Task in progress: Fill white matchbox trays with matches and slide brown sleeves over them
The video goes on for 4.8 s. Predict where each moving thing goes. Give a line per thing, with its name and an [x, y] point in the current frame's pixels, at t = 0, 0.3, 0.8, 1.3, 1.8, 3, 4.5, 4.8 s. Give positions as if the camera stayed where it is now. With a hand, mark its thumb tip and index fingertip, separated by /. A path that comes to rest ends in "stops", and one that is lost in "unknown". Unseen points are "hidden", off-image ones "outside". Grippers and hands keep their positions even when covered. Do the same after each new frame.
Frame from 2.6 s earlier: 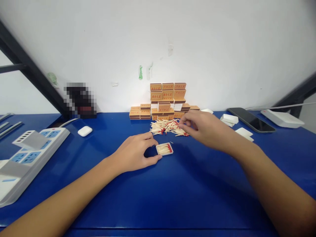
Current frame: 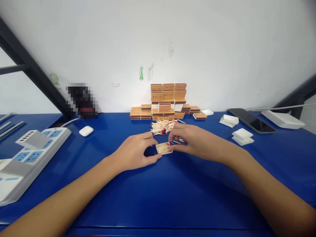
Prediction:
right hand: [170, 148]/[171, 146] [178, 150]/[179, 147] [173, 145]/[175, 149] [171, 146]/[170, 149] [173, 143]/[177, 148] [168, 147]/[171, 151] [169, 145]/[167, 151] [168, 145]/[168, 149]

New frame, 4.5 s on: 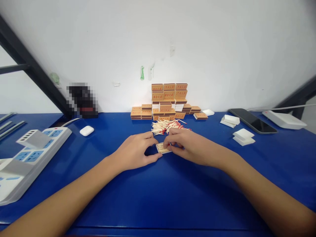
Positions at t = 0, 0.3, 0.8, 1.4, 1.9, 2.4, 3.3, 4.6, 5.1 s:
right hand: [170, 145]/[168, 151] [169, 145]/[170, 149] [166, 144]/[167, 149] [167, 144]/[165, 149] [175, 133]/[174, 137] [179, 139]/[181, 140] [173, 135]/[172, 139] [167, 144]/[168, 148] [179, 133]/[180, 137]

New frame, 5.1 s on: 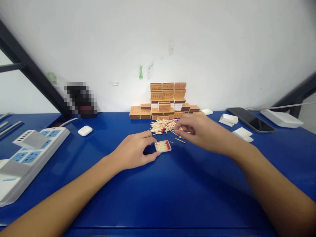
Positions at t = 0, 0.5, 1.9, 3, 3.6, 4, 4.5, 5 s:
white matchbox tray: [163, 146] [162, 146] [164, 147] [164, 144] [166, 137] [166, 132] [164, 128] hidden
brown matchbox sleeve: [198, 113] [198, 113] [167, 129] [146, 142] [151, 137] [152, 134] [153, 128] [155, 126]
left hand: [159, 152]/[157, 146] [158, 152]/[157, 145] [159, 144]/[157, 129] [142, 147]/[151, 130] [150, 143]/[152, 133] [152, 141]/[153, 131] [150, 134]/[150, 124] [152, 132]/[151, 122]
right hand: [178, 132]/[178, 136] [177, 137]/[180, 140] [166, 135]/[179, 133] [169, 149]/[169, 144] [170, 143]/[168, 136] [168, 138]/[167, 130] [164, 133]/[163, 127] [161, 130]/[160, 117]

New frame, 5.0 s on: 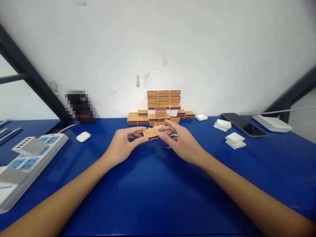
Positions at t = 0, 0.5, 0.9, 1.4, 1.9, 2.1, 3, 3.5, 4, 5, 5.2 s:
brown matchbox sleeve: [151, 133] [138, 121] [132, 111] stops
white matchbox tray: [235, 138] [235, 138] [235, 138] [235, 138] [233, 137] [222, 130] [161, 155] [158, 153] stops
left hand: [149, 139]/[148, 129] [137, 125]/[135, 117] [130, 113]/[129, 110] [134, 115]/[129, 110] [139, 133]/[138, 134] [141, 135]/[141, 136] [161, 162]/[157, 152] [157, 160]/[154, 151] stops
right hand: [157, 136]/[156, 124] [160, 138]/[158, 125] [170, 131]/[167, 130] [185, 123]/[185, 126] [227, 138]/[234, 134] [214, 132]/[218, 126] [170, 134]/[167, 130] [171, 134]/[174, 135] [172, 132]/[176, 134] [161, 148]/[165, 152] [161, 148]/[164, 151]

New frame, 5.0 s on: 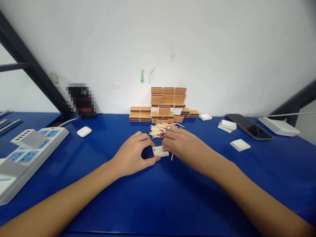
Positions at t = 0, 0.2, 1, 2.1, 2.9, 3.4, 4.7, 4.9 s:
white matchbox tray: [160, 151] [160, 152] [160, 152] [159, 154] [159, 154] [162, 151] [157, 149] [155, 145]
left hand: [160, 158]/[157, 149] [160, 158]/[157, 149] [155, 149]/[156, 151] [149, 141]/[149, 145] [153, 144]/[153, 147] [152, 145]/[152, 147] [155, 153]/[159, 136] [153, 149]/[156, 133]
right hand: [164, 146]/[167, 150] [163, 146]/[167, 149] [164, 145]/[166, 148] [165, 150]/[153, 154] [165, 145]/[164, 148] [165, 145]/[166, 149] [176, 147]/[172, 149] [179, 155]/[170, 151]

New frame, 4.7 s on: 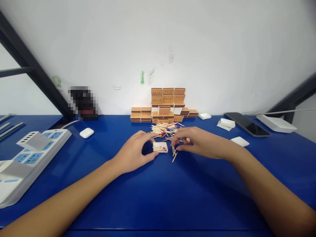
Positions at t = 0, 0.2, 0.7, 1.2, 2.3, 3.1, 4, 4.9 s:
white matchbox tray: [160, 147] [158, 143] [158, 143] [159, 144] [159, 145] [159, 144] [155, 139] [156, 138]
small bunch of matches: [174, 153] [174, 153] [173, 151] [177, 149] [174, 150] [179, 149] stops
left hand: [157, 152]/[161, 135] [155, 148]/[158, 132] [155, 148]/[158, 133] [157, 150]/[159, 135] [156, 150]/[159, 136] [156, 149]/[160, 136] [152, 143]/[154, 129] [152, 142]/[154, 128]
right hand: [177, 145]/[173, 148] [181, 153]/[172, 149] [176, 150]/[179, 151] [185, 148]/[185, 149] [176, 149]/[178, 150] [176, 140]/[180, 142] [178, 142]/[180, 146] [176, 135]/[181, 139]

